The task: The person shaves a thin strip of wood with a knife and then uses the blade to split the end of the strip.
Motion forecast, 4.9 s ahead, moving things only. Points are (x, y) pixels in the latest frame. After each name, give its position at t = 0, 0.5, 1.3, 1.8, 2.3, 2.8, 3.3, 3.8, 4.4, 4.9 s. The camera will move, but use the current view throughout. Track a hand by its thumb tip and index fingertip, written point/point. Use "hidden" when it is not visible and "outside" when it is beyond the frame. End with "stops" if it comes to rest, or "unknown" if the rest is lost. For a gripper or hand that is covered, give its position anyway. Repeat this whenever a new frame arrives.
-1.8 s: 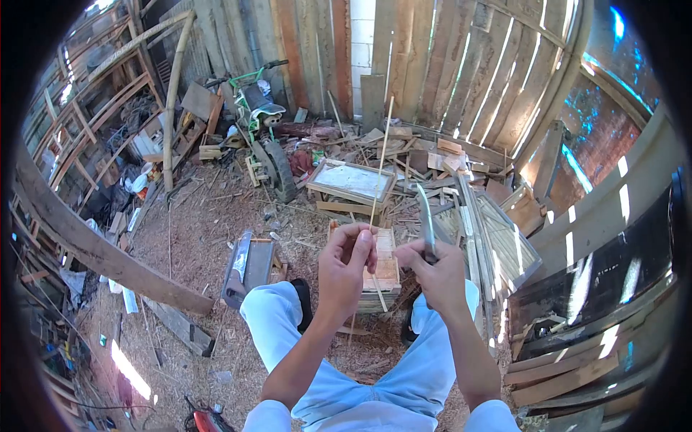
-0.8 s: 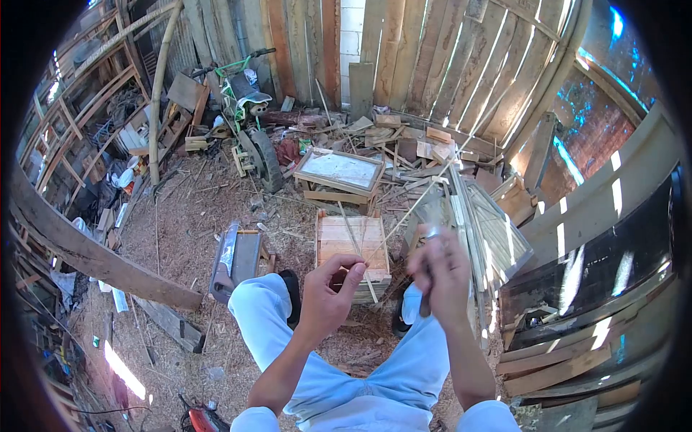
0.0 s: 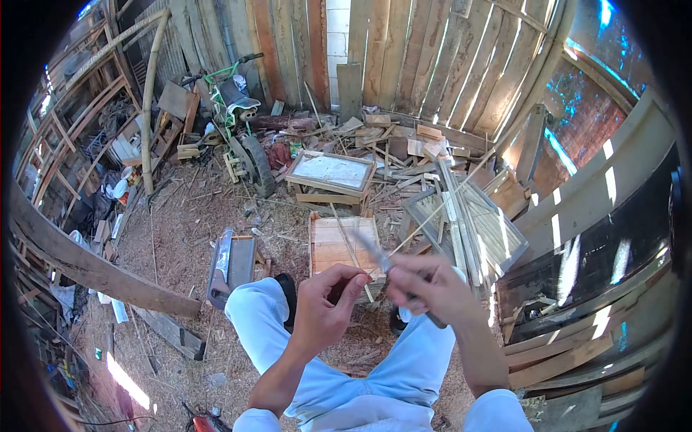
knife with dark handle: (394, 273) (413, 249) (419, 256) (429, 241) (407, 258) (416, 249) (419, 247) (419, 249) (411, 258) (411, 257)
thin wood strip: (441, 205) (435, 200) (455, 204) (449, 209) (442, 207) (448, 199) (394, 238) (394, 242) (396, 242) (390, 244)
left hand: (362, 277)/(364, 277) (361, 276)/(362, 278) (359, 278)/(360, 280) (352, 281)/(353, 282) (351, 274)/(353, 276) (366, 269)/(365, 266) (352, 268)/(352, 263) (353, 270)/(355, 265) (348, 272)/(352, 268) (341, 272)/(345, 267)
right hand: (391, 274)/(372, 269) (412, 249)/(393, 246) (422, 250)/(397, 241) (426, 237)/(404, 232) (415, 249)/(394, 243) (416, 240)/(399, 239) (418, 240)/(399, 230) (419, 245)/(398, 236) (419, 248)/(398, 242) (419, 248)/(399, 247)

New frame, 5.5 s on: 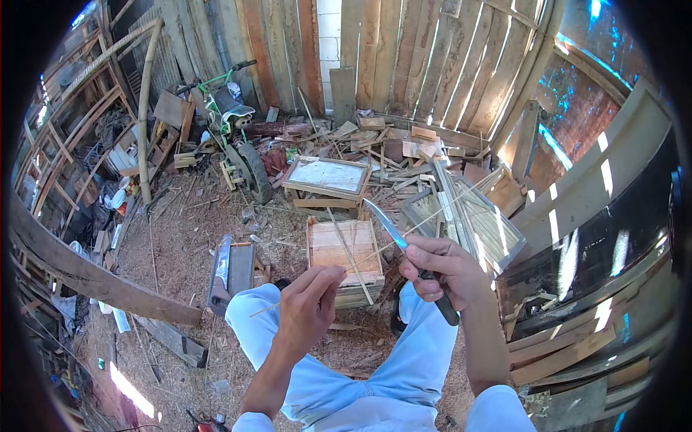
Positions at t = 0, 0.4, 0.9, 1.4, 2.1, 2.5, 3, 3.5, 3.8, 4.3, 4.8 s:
knife with dark handle: (411, 255) (404, 253) (402, 257) (447, 230) (427, 237) (403, 254) (392, 265) (424, 242) (433, 241) (429, 232) (413, 256)
thin wood strip: (382, 247) (382, 244) (384, 244) (379, 247) (388, 241) (390, 240) (390, 241) (385, 247) (386, 249) (377, 243) (376, 261)
left hand: (339, 275)/(343, 270) (340, 274)/(342, 268) (339, 276)/(342, 271) (329, 277)/(330, 274) (338, 278)/(337, 273) (338, 278)/(337, 274) (339, 276)/(339, 270) (336, 283)/(339, 274) (330, 282)/(333, 274) (356, 260)/(358, 254) (360, 273)/(360, 270)
right hand: (417, 244)/(400, 246) (408, 249)/(388, 241) (409, 246)/(391, 247) (443, 223)/(424, 210) (426, 232)/(407, 233) (406, 250)/(385, 243) (392, 257)/(370, 251) (425, 235)/(408, 242) (439, 230)/(421, 231) (427, 226)/(408, 218) (414, 248)/(398, 256)

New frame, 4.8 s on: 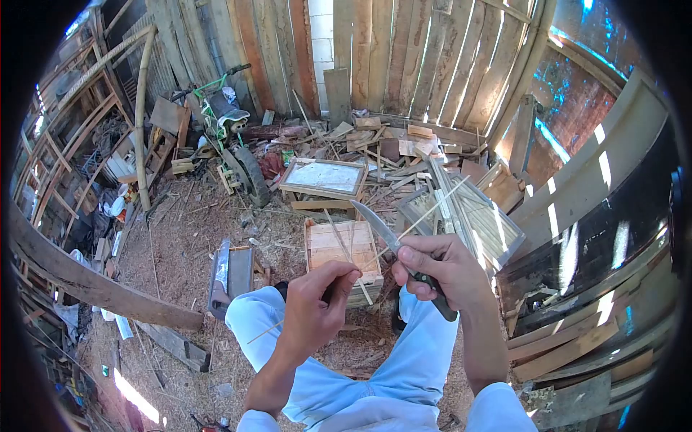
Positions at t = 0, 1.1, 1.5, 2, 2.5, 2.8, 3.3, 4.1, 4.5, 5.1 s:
knife with dark handle: (404, 255) (392, 258) (456, 211) (468, 198) (429, 211) (388, 235) (387, 254) (374, 251) (393, 238) (405, 233)
thin wood strip: (369, 261) (379, 237) (391, 231) (393, 228) (400, 213) (345, 223) (298, 217) (324, 237) (350, 247) (402, 218)
left hand: (352, 273)/(353, 270) (341, 267)/(343, 270) (335, 275)/(335, 279) (323, 276)/(326, 276) (337, 270)/(340, 267) (342, 249)/(348, 247) (314, 226)/(313, 222) (313, 238)/(314, 235) (318, 271)/(333, 262) (343, 285)/(351, 281)
right hand: (405, 247)/(390, 256) (397, 248)/(381, 233) (458, 194)/(444, 183) (461, 180)/(453, 181) (415, 202)/(411, 205) (369, 232)/(365, 233) (377, 266)/(378, 262) (375, 234)/(360, 225) (392, 225)/(378, 217) (405, 224)/(387, 216)

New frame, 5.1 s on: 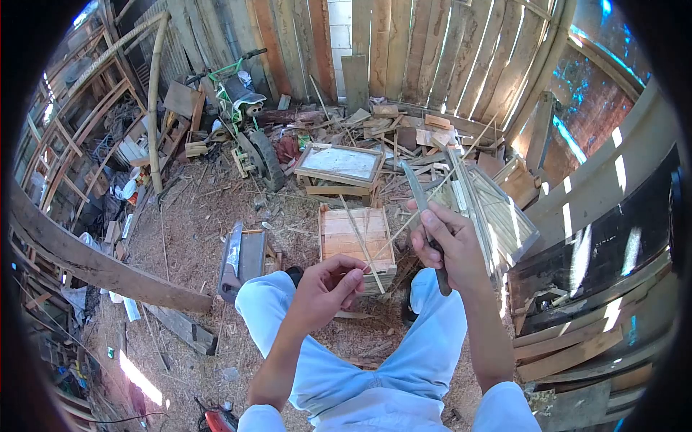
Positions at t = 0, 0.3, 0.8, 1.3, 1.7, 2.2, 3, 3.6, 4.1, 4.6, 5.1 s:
knife with dark handle: (427, 221) (384, 271) (391, 276) (400, 273) (425, 243) (409, 254) (444, 239) (418, 262) (440, 239) (455, 227) (395, 270)
thin wood strip: (424, 206) (418, 200) (425, 211) (422, 225) (423, 217) (436, 201) (435, 219) (425, 228) (412, 238) (393, 249) (393, 242)
left hand: (361, 272)/(369, 268) (366, 267)/(371, 266) (366, 277)/(364, 271) (366, 278)/(368, 270) (363, 281)/(366, 272) (375, 263)/(375, 253) (359, 278)/(362, 267) (376, 275)/(378, 269) (364, 277)/(366, 273) (354, 279)/(355, 279) (369, 265)/(372, 265)
right hand: (427, 212)/(409, 203) (388, 261)/(367, 254) (392, 278)/(370, 257) (406, 275)/(381, 254) (428, 244)/(410, 226) (411, 252)/(395, 230) (448, 236)/(429, 221) (429, 257)/(405, 244) (439, 241)/(419, 229) (462, 217)/(442, 201) (402, 269)/(382, 246)

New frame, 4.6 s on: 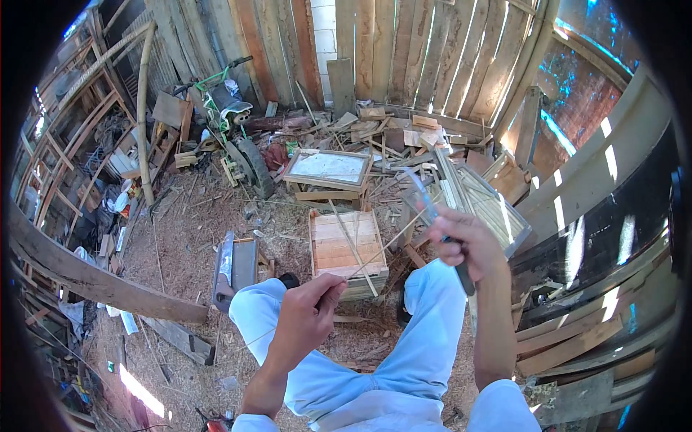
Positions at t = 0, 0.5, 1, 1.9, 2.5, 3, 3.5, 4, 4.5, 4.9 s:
knife with dark handle: (440, 227) (381, 273) (416, 249) (409, 263) (457, 229) (400, 260) (386, 277) (432, 232) (434, 229) (454, 215)
thin wood strip: (378, 253) (378, 245) (385, 247) (390, 247) (357, 239) (373, 252) (371, 256) (367, 258) (359, 255) (343, 246)
left hand: (340, 284)/(342, 283) (354, 269)/(359, 269) (352, 281)/(357, 283) (352, 283)/(354, 283) (329, 273)/(332, 272) (352, 277)/(351, 268) (353, 275)/(355, 265) (341, 284)/(343, 275) (336, 281)/(336, 273) (326, 269)/(326, 263)
right hand: (447, 217)/(426, 201) (388, 271)/(368, 250) (415, 252)/(396, 235) (414, 258)/(394, 247) (458, 223)/(443, 200) (403, 254)/(383, 243) (392, 270)/(371, 254) (430, 231)/(413, 216) (432, 222)/(416, 206) (454, 210)/(441, 191)

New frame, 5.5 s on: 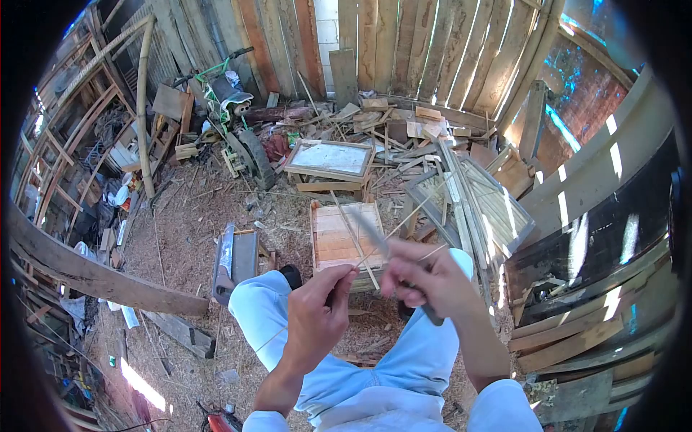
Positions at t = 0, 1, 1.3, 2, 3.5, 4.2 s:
knife with dark handle: (394, 260) (390, 272) (420, 245) (381, 288) (408, 256) (408, 249)
left hand: (353, 273)/(354, 267) (349, 284)/(350, 276) (347, 285)/(351, 281) (349, 289)/(355, 286) (344, 289)/(352, 293) (335, 285)/(341, 288)
right hand: (391, 264)/(372, 245) (395, 274)/(373, 266) (417, 245)/(394, 233) (385, 285)/(360, 272) (410, 258)/(386, 245) (413, 245)/(394, 235)

